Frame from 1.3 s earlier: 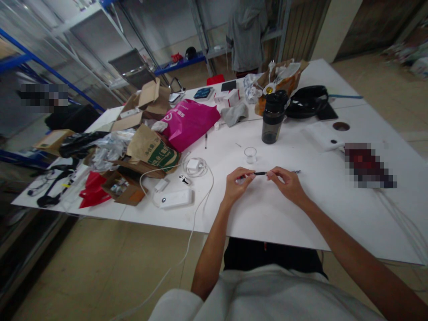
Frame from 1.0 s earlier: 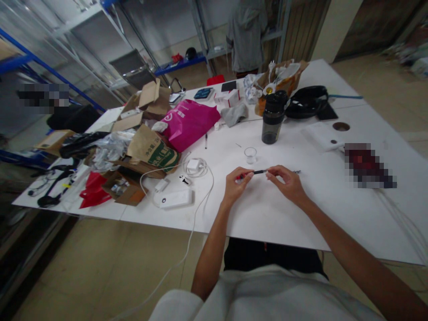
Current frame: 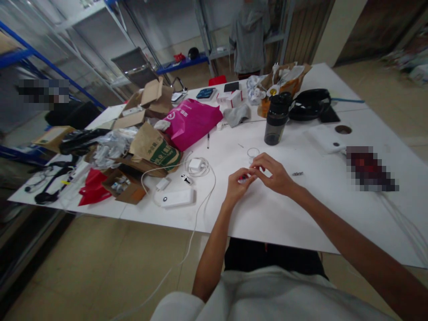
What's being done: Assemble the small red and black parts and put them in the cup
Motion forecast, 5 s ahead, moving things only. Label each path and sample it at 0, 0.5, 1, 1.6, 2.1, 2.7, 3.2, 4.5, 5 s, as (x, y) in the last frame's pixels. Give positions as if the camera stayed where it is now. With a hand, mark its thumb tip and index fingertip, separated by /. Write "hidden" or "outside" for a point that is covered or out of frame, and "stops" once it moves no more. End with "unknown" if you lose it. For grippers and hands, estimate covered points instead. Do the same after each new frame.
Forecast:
small black plug sleeve: (260, 161) (253, 142) (244, 114) (250, 128) (253, 138) (253, 148) (253, 153) stops
right hand: (252, 171)/(251, 170) (223, 152)/(219, 150) (240, 111)/(237, 105) (247, 125)/(247, 125) (247, 134)/(251, 136) (252, 144)/(252, 145) (251, 150)/(250, 152) stops

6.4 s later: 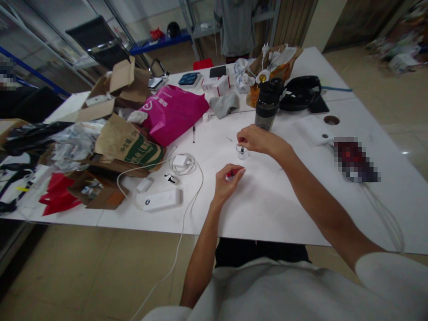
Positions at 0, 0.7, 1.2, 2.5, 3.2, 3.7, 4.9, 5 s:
small red plug sleeve: hidden (229, 173) (229, 173) (229, 173) (223, 169) (218, 167) (243, 165) (245, 163)
small metal plug pin: hidden hidden hidden (286, 167) (315, 170) (318, 175) (276, 170) (268, 170)
left hand: (245, 170)/(243, 171) (228, 169)/(225, 164) (228, 172)/(223, 165) (231, 181)/(227, 168) (229, 176)/(223, 166) (224, 173)/(217, 163) (244, 173)/(242, 160) (244, 172)/(242, 159)
right hand: (240, 145)/(240, 146) (264, 134)/(263, 135) (292, 153)/(290, 149) (281, 169)/(282, 170) (315, 171)/(314, 172) (320, 175)/(321, 176) (277, 171)/(277, 170) (268, 172)/(267, 171)

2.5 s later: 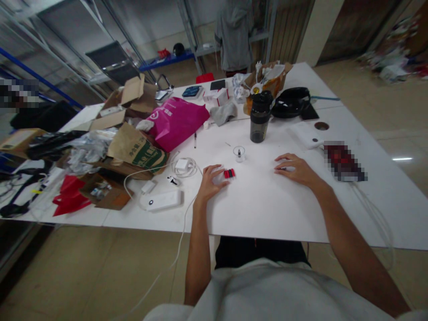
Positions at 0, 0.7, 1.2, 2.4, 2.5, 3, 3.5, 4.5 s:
small red plug sleeve: (226, 174) (221, 171) (216, 168) (235, 162) stops
small metal plug pin: (280, 169) (306, 171) (310, 176) (267, 169) (260, 169) (234, 138) (229, 145) (237, 154)
left hand: (229, 182)/(226, 170) (227, 178)/(221, 168) (222, 174)/(215, 165) (237, 171)/(235, 159) (237, 170)/(236, 159) (238, 165)/(237, 160) (230, 163)/(233, 161) (231, 164)/(234, 161)
right hand: (275, 170)/(276, 171) (306, 171)/(305, 172) (312, 175)/(313, 177) (268, 170)/(268, 169) (260, 170)/(259, 170) (233, 142)/(232, 137) (228, 146)/(227, 146) (241, 156)/(237, 158)

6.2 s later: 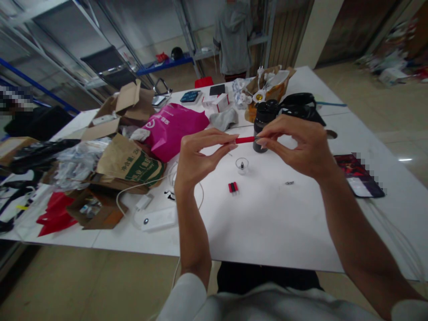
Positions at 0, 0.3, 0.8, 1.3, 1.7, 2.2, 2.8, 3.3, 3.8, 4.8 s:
small red plug sleeve: (245, 140) (245, 138) (246, 140) (247, 139) (243, 141) (235, 151) (245, 157) (244, 159) (245, 163) (245, 165)
left hand: (240, 145)/(241, 140) (240, 144)/(241, 138) (243, 146)/(242, 139) (246, 148)/(244, 140) (248, 153)/(242, 151) (216, 146)/(213, 140) (219, 141)/(216, 140) (221, 143)/(215, 143) stops
right hand: (257, 144)/(257, 143) (258, 145)/(257, 138) (257, 145)/(257, 140) (261, 137)/(259, 138) (246, 135)/(245, 139) (234, 149)/(236, 150) (246, 153)/(245, 154) (245, 155)/(245, 156) (249, 157)/(247, 161) (249, 160)/(246, 163)

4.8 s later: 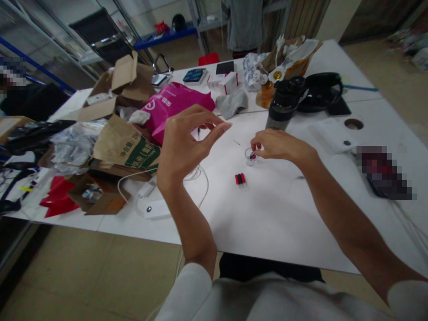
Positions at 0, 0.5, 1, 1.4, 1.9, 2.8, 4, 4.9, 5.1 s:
small red plug sleeve: (237, 179) (237, 179) (237, 179) (237, 179) (230, 170) (246, 132) (252, 118) (258, 118) (259, 117)
small metal plug pin: hidden hidden hidden (299, 181) (303, 169) (297, 126) (265, 116) (271, 116) (273, 115)
left hand: (239, 127)/(229, 129) (238, 127)/(228, 130) (244, 185)/(239, 168) (242, 193)/(240, 174) (237, 184)/(229, 166) (239, 143)/(240, 126) (249, 129)/(250, 115) (253, 128)/(258, 114) (254, 128)/(257, 112)
right hand: (260, 150)/(257, 153) (260, 148)/(258, 149) (298, 174)/(298, 170) (299, 179)/(302, 180) (303, 173)/(304, 170) (298, 136)/(309, 122) (265, 127)/(267, 118) (268, 125)/(270, 119) (273, 118)/(272, 122)

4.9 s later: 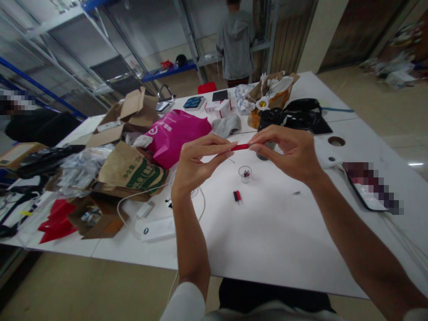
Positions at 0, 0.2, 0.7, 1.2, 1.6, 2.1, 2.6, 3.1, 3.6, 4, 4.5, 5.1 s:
small red plug sleeve: (241, 147) (242, 147) (240, 146) (241, 146) (243, 145) (245, 149) (243, 163) (245, 172) stops
left hand: (237, 155)/(240, 144) (238, 155)/(239, 143) (236, 155)/(239, 141) (237, 155)/(241, 143) (240, 152)/(239, 143) (247, 155)/(243, 156) (224, 153)/(225, 153) (228, 156)/(225, 155) (234, 160)/(229, 156) (233, 161)/(227, 156) (234, 161)/(228, 158) (234, 159)/(225, 161)
right hand: (249, 153)/(251, 147) (252, 148)/(253, 149) (250, 153)/(252, 146) (252, 149)/(253, 146) (253, 146)/(254, 146) (247, 151)/(250, 146) (243, 160)/(243, 162) (247, 168)/(246, 170) (245, 171)/(244, 172) stops

